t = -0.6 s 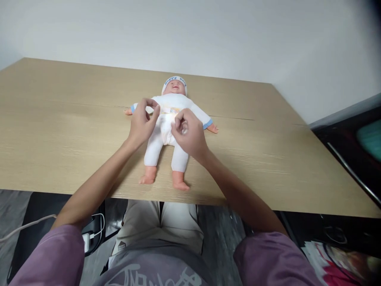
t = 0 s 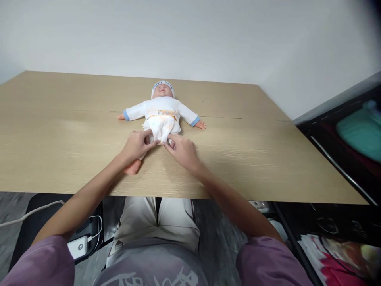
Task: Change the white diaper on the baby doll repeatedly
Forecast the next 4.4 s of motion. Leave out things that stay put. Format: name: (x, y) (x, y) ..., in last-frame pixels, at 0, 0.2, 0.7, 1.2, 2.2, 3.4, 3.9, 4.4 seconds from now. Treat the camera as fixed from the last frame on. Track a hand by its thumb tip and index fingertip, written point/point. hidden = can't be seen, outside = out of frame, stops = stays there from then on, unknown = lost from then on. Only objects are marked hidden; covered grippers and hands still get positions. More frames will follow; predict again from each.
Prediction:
left hand: (159, 141)/(147, 143) (158, 140)/(149, 143) (157, 139)/(150, 140) (157, 140)/(148, 132) (160, 137)/(157, 139) (150, 137)/(143, 130) (134, 125)/(138, 132) (145, 115)/(139, 109)
right hand: (164, 143)/(167, 145) (163, 142)/(166, 145) (164, 144)/(168, 141) (165, 141)/(176, 137) (164, 138)/(169, 144) (175, 142)/(179, 137) (191, 129)/(188, 127) (180, 114)/(183, 111)

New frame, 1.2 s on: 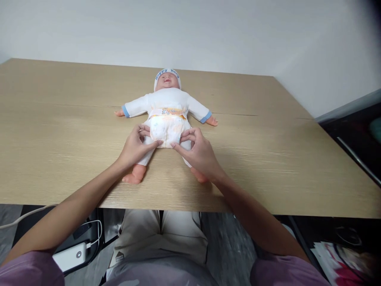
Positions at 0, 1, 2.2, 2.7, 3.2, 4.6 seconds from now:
baby doll in white outfit: (167, 119) (167, 119) (167, 119) (167, 119) (166, 122) (173, 284)
left hand: (162, 142)/(151, 132) (166, 139)/(162, 140) (154, 138)/(146, 130) (135, 124)/(139, 132) (147, 111)/(140, 103) outside/(129, 260)
right hand: (172, 144)/(184, 138) (170, 140)/(176, 147) (184, 145)/(187, 138) (203, 130)/(198, 126) (187, 110)/(190, 107) (189, 243)/(183, 234)

